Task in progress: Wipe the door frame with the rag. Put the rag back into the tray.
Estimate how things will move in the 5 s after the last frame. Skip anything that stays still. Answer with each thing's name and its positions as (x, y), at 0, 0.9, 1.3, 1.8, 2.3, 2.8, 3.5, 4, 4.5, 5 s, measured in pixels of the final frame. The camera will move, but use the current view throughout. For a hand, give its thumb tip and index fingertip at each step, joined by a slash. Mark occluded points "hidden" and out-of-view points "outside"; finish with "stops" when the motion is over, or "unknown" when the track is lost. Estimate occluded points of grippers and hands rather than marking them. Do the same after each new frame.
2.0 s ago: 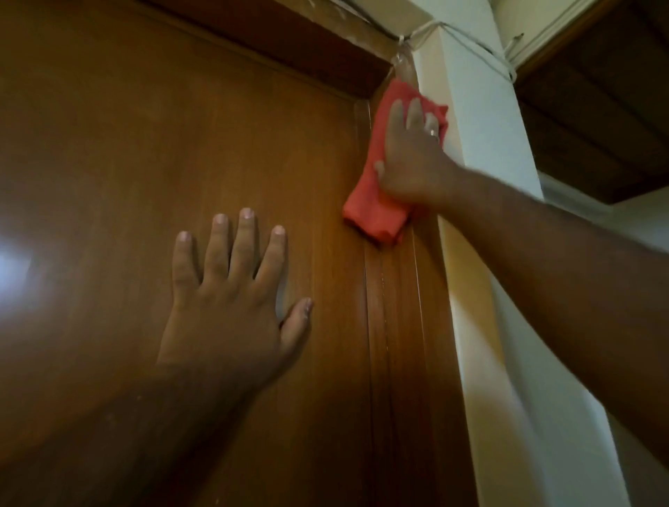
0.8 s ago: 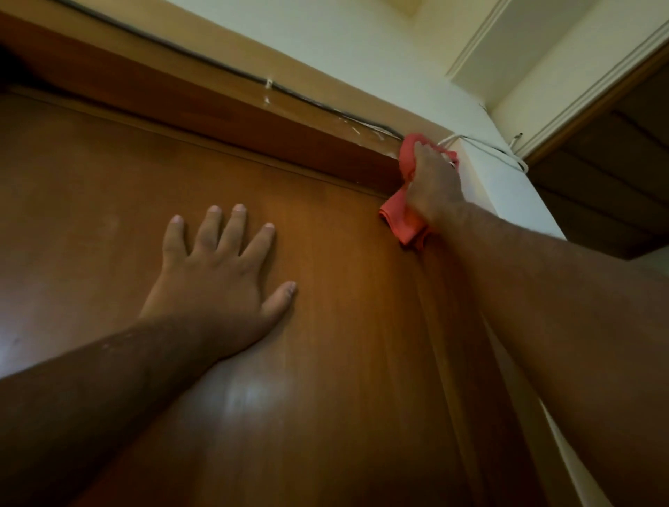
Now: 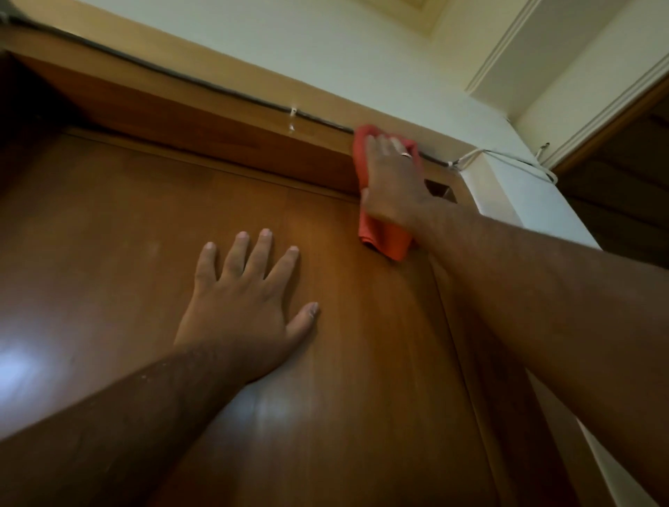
red folded rag: (388, 192) (259, 161) (250, 151) (455, 209) (508, 322) outside hidden hidden hidden hidden
left hand: (316, 299)/(295, 236) (153, 283)/(132, 214) (151, 284)/(129, 216) (152, 285)/(128, 222) outside/(315, 457) outside unknown
right hand: (367, 199)/(373, 145) (267, 171)/(254, 111) (231, 163)/(205, 87) (417, 215)/(419, 172) (468, 320)/(490, 262) (532, 495)/(544, 413) unknown

